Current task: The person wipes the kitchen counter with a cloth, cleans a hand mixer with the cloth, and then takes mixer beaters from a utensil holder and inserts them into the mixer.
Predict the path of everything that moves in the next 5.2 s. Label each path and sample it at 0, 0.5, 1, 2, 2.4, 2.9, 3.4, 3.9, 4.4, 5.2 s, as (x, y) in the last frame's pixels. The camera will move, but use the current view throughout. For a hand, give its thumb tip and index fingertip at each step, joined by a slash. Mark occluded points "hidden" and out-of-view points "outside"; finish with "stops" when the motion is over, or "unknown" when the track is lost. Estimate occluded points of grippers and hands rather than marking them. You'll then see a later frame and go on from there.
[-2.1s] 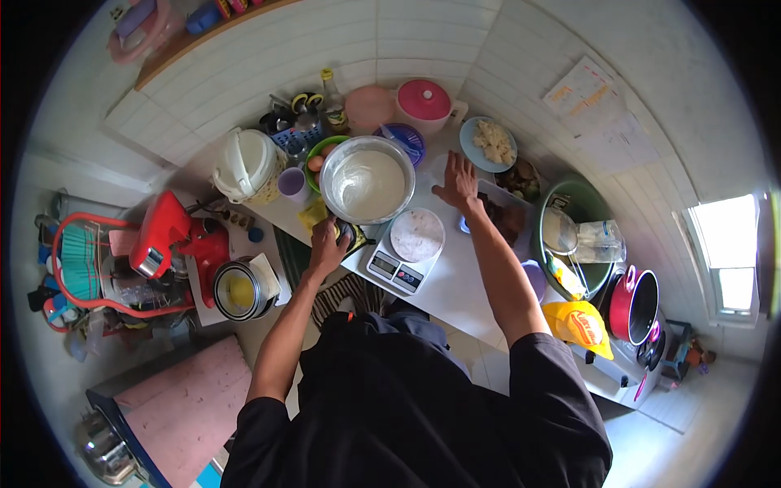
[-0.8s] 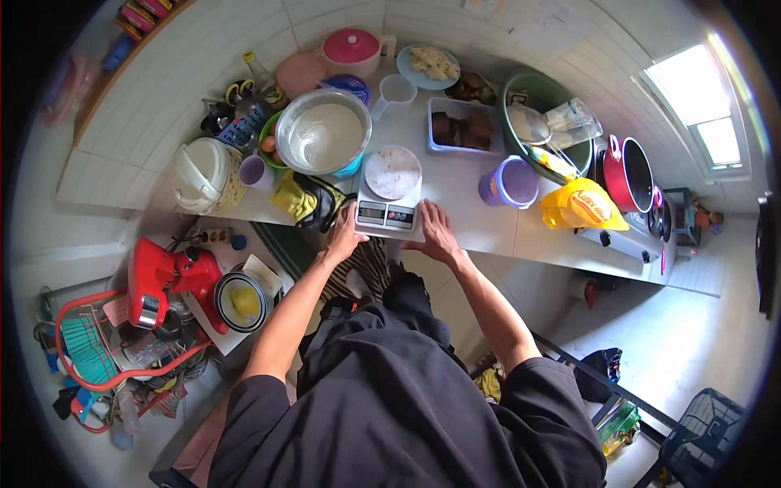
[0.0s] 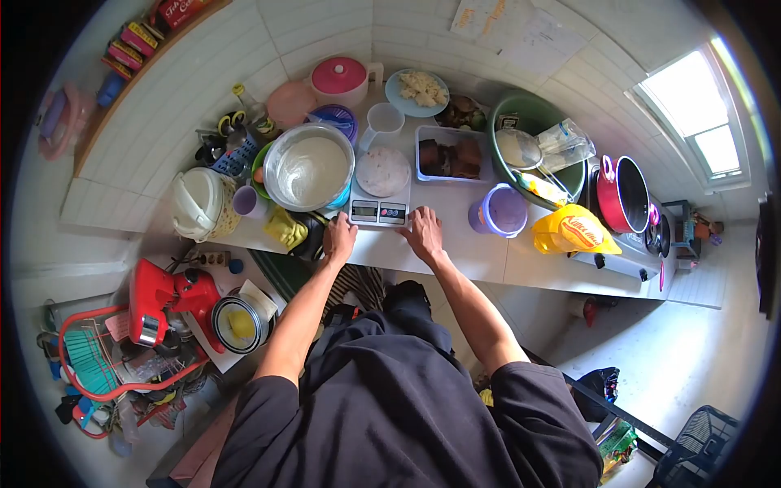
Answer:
yellow and black cloth: (295, 231) (295, 231) (302, 230) (305, 227) (336, 250) (387, 281) (430, 266) (487, 267) (494, 254) (503, 229)
purple plastic container: (499, 211) (499, 211) (484, 208) (435, 200) stops
left hand: (356, 227)/(348, 219) (339, 233)/(336, 223) (314, 242)/(301, 220) (299, 239)/(272, 226) (336, 271)/(318, 254) (392, 316)/(382, 285) (436, 288)/(434, 272) (493, 306)/(500, 288) (496, 311)/(494, 304) (415, 292)/(414, 310)
right hand: (400, 230)/(411, 216) (482, 247)/(482, 249) (471, 237)/(488, 218) (423, 258)/(435, 245) (371, 278)/(374, 266) (395, 270)/(378, 271) (456, 277)/(429, 267) (494, 282)/(497, 272) (516, 258)/(511, 254) (512, 234)/(531, 219)

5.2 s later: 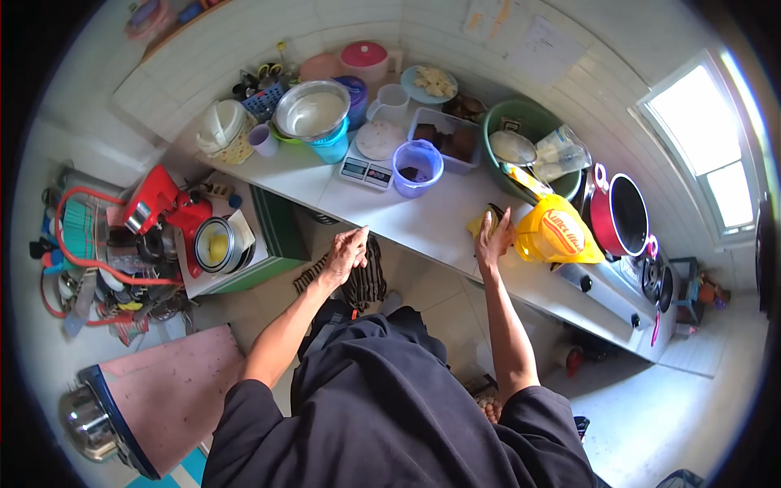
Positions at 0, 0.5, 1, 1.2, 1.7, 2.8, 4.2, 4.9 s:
left hand: (367, 229)/(362, 248) (356, 242)/(356, 249) (361, 259)/(356, 225) (368, 257)/(370, 232) (381, 285)/(392, 264) (435, 365)/(446, 359) (430, 410)/(435, 409) (425, 408)/(430, 408)
right hand: (486, 216)/(509, 207) (478, 214)/(490, 208) (486, 229)/(506, 217) (494, 257)/(516, 249) (483, 369)/(505, 372) (448, 434)/(458, 441) (429, 471)/(433, 476) (418, 468)/(418, 478)

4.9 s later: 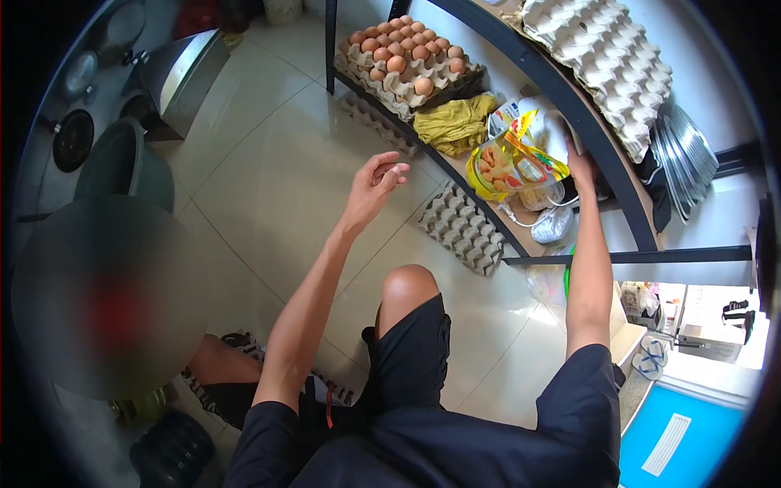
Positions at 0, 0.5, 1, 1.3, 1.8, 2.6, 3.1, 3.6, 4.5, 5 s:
white hand mixer: (555, 137) (571, 193) (581, 225) (557, 234) (456, 200) (423, 187) (426, 187) (416, 189) hidden hidden
left hand: (399, 168)/(399, 156) (412, 181)/(415, 167) (453, 194)/(457, 184) (507, 210)/(513, 215) (473, 178)/(470, 195) (445, 169)/(448, 188) (446, 170)/(447, 186) (428, 161)/(424, 181) unknown
right hand: (565, 135)/(583, 131) (582, 199)/(590, 205) (596, 243)/(595, 248) (577, 250)/(578, 255) (481, 226)/(491, 213) (537, 161)/(536, 160) (574, 160)/(564, 160) (574, 225)/(564, 230) unknown

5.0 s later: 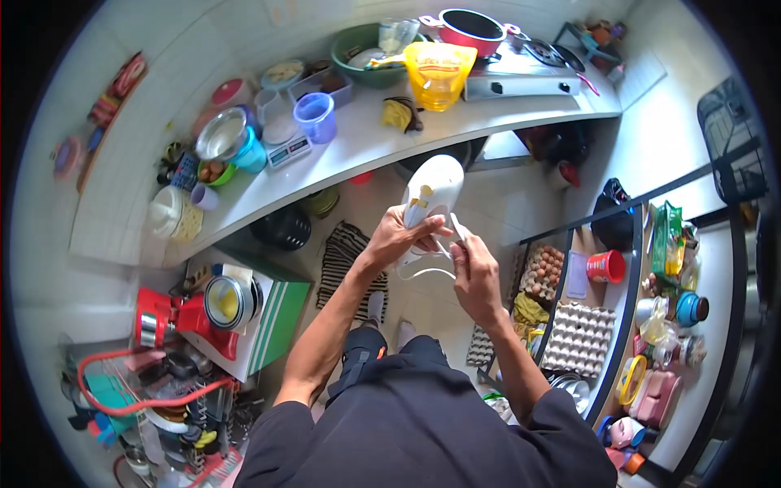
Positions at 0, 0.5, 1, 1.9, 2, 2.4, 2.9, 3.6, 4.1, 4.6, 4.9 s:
yellow and black cloth: (400, 115) (400, 115) (400, 115) (400, 112) (390, 97) (357, 110) (358, 107) (363, 96) (347, 111) (335, 150) (368, 117)
white hand mixer: (431, 200) (342, 196) (323, 146) (333, 125) (339, 126) (359, 137) (360, 136) (356, 138) (350, 148) (370, 148) (366, 152)
left hand: (440, 217)/(440, 224) (358, 207)/(356, 215) (333, 159)/(327, 164) (341, 136)/(338, 143) (348, 137)/(344, 144) (376, 156)/(373, 161) (372, 165)/(366, 168) (367, 164)/(362, 165) (369, 163)/(362, 150) (371, 180)/(372, 156) (371, 181)/(370, 161)
right hand: (456, 248)/(459, 230) (357, 266)/(352, 236) (365, 176)/(361, 167) (398, 110)/(400, 103) (392, 92)/(388, 83) (364, 105)/(360, 122) (369, 102)/(361, 119) (367, 97)/(357, 105) (356, 113)/(345, 109) (341, 156)/(337, 150) (374, 113)/(370, 122)

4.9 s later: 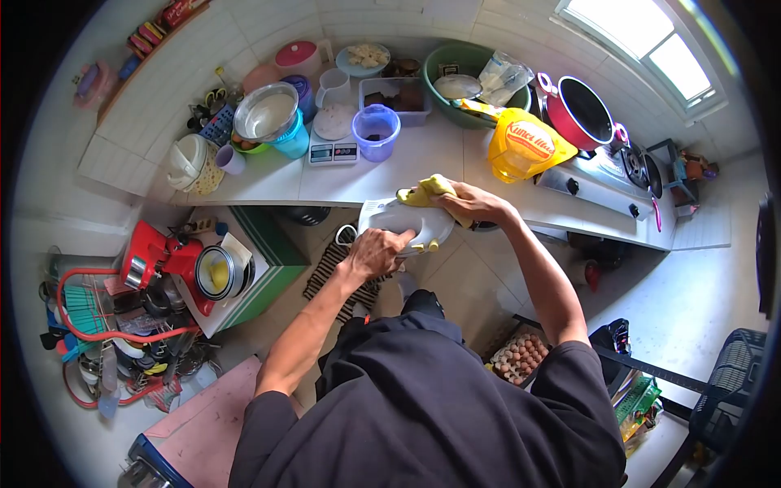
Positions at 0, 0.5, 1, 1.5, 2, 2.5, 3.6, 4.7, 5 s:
yellow and black cloth: (426, 192) (411, 194) (429, 196) (430, 175) (405, 184) (426, 194) (420, 210) (445, 217) (453, 184)
white hand mixer: (406, 224) (410, 224) (414, 225) (408, 218) (399, 220) (404, 202) (396, 205) stops
left hand: (397, 259)/(405, 239) (400, 254)/(408, 235) (399, 256)/(414, 234) (394, 246)/(406, 229) (395, 243)/(398, 216) (414, 219)/(401, 205) (407, 220)/(402, 208) (370, 191)/(407, 204) (371, 194)/(389, 209)
right hand: (434, 196)/(427, 192) (416, 203)/(408, 188) (437, 206)/(427, 188) (431, 185)/(425, 172) (412, 194)/(401, 180) (415, 219)/(426, 186) (421, 228)/(417, 209) (445, 225)/(439, 212) (448, 193)/(449, 174)

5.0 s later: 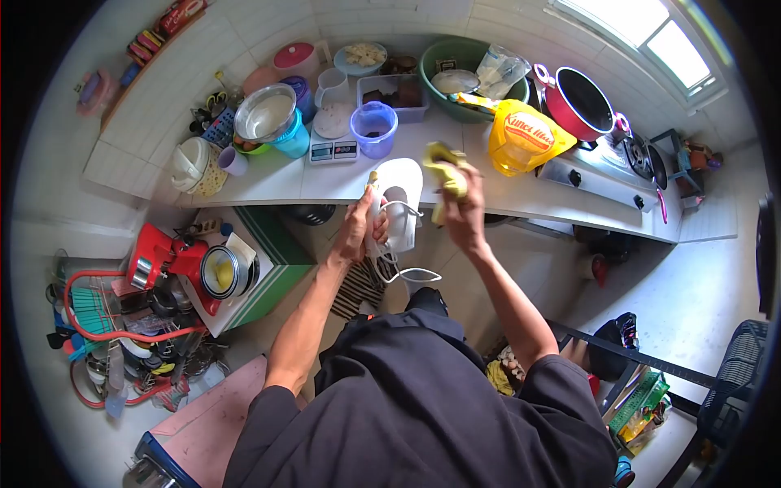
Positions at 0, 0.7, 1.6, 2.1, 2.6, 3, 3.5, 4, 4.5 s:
yellow and black cloth: (445, 174) (404, 194) (439, 205) (428, 181) (442, 158) (473, 163) (439, 159) (435, 184) (474, 138)
white hand mixer: (395, 204) (394, 186) (396, 178) (402, 178) (410, 182) (414, 191) (418, 197) (422, 184) (424, 179)
left hand: (366, 188)/(386, 203) (359, 178)/(379, 200) (363, 166)/(380, 190) (359, 165)/(381, 191) (367, 172)/(385, 201) (366, 178)/(387, 207) (376, 180)/(397, 207) (385, 169)/(403, 193) (382, 169)/(401, 197)
right hand: (443, 185)/(444, 165) (409, 212)/(404, 189) (442, 218)/(442, 195) (434, 201)/(430, 174) (441, 178)/(441, 158) (507, 149)/(470, 142) (433, 184)/(437, 167) (436, 209)/(435, 193) (476, 144)/(480, 129)

